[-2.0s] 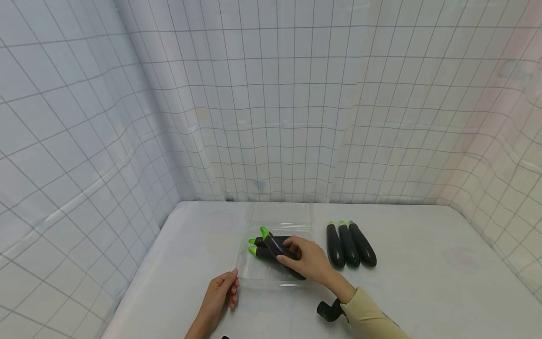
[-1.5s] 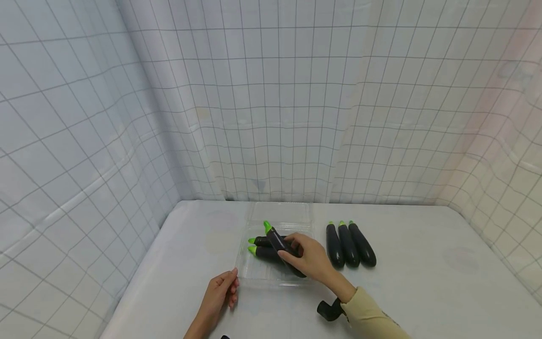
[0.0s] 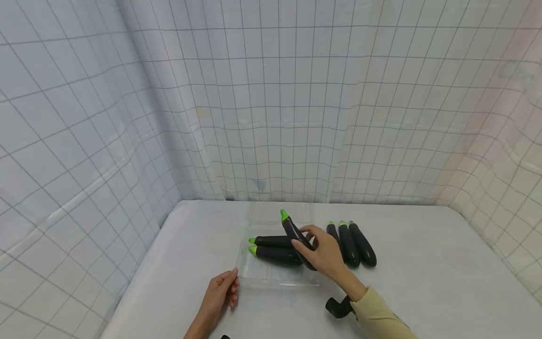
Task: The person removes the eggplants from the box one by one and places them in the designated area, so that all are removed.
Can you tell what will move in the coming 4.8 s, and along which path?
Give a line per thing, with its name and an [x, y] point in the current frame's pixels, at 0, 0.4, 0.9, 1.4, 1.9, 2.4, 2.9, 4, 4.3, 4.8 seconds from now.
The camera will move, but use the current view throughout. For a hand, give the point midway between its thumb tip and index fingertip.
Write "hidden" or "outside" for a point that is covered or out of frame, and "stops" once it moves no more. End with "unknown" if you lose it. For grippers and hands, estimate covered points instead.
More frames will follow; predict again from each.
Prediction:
dark purple eggplant with green stem: [299, 241] [306, 237] [317, 234] [329, 230] [342, 227] [352, 226] [363, 225] [375, 228] [376, 230] [377, 233]
right hand: [288, 236] [295, 232] [305, 228] [318, 224] [332, 221] [343, 221] [353, 219] [365, 221] [366, 223] [367, 225]

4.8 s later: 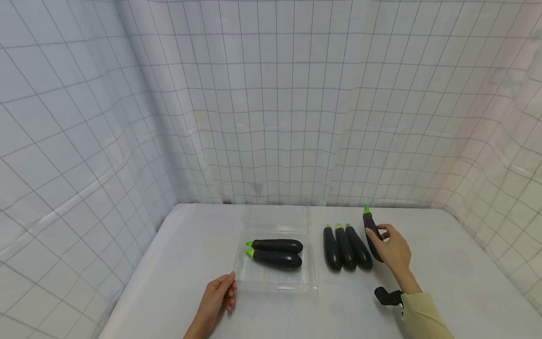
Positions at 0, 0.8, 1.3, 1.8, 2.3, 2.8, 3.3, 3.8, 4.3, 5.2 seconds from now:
right hand: [364, 228] [362, 232] [362, 234] [361, 235] [360, 236] [360, 236] [361, 238] [364, 238] [366, 237] [342, 221]

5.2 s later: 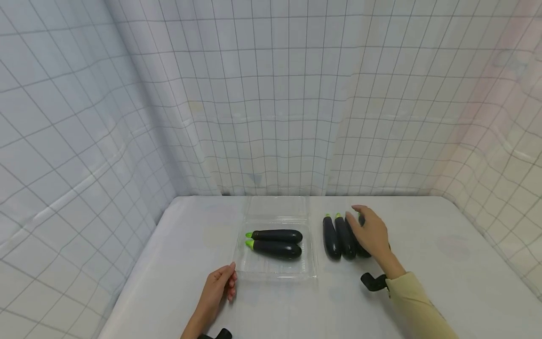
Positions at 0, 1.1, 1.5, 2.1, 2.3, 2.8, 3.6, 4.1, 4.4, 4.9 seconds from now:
right hand: [341, 210] [289, 219] [275, 232] [269, 242] [269, 244] [269, 245] [270, 250] stops

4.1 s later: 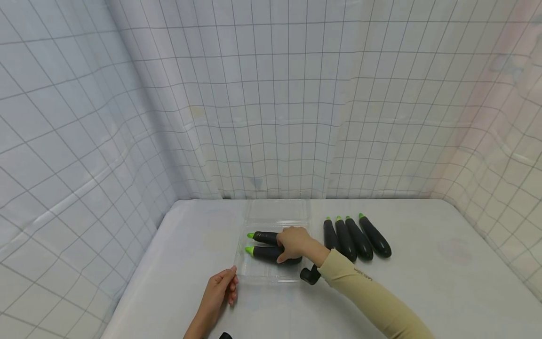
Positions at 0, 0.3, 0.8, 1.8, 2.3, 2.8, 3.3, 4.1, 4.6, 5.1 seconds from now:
dark purple eggplant with green stem: [274, 254] [274, 254] [275, 254] [271, 251] [270, 246] [271, 242] [271, 239] [276, 232] [287, 223] [301, 217]
right hand: [272, 254] [271, 254] [271, 254] [269, 252] [267, 248] [266, 244] [266, 241] [270, 233] [281, 225] [294, 219]

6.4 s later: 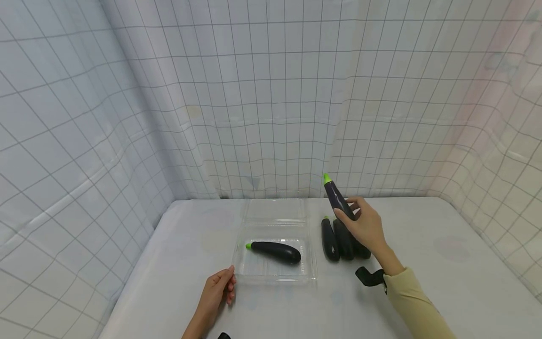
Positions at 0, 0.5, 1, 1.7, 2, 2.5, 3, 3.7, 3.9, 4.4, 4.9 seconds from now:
dark purple eggplant with green stem: [340, 203] [356, 204] [370, 208] [383, 219] [384, 221] [386, 226] [384, 230] stops
right hand: [332, 207] [349, 207] [363, 209] [376, 215] [378, 219] [379, 225] [378, 229] stops

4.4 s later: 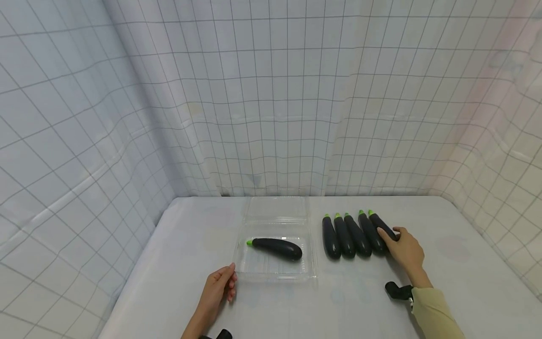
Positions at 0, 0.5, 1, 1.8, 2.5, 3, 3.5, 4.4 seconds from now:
right hand: [379, 229] [381, 228] [381, 224] [367, 213] [336, 213] [313, 219] [296, 223] [273, 243]

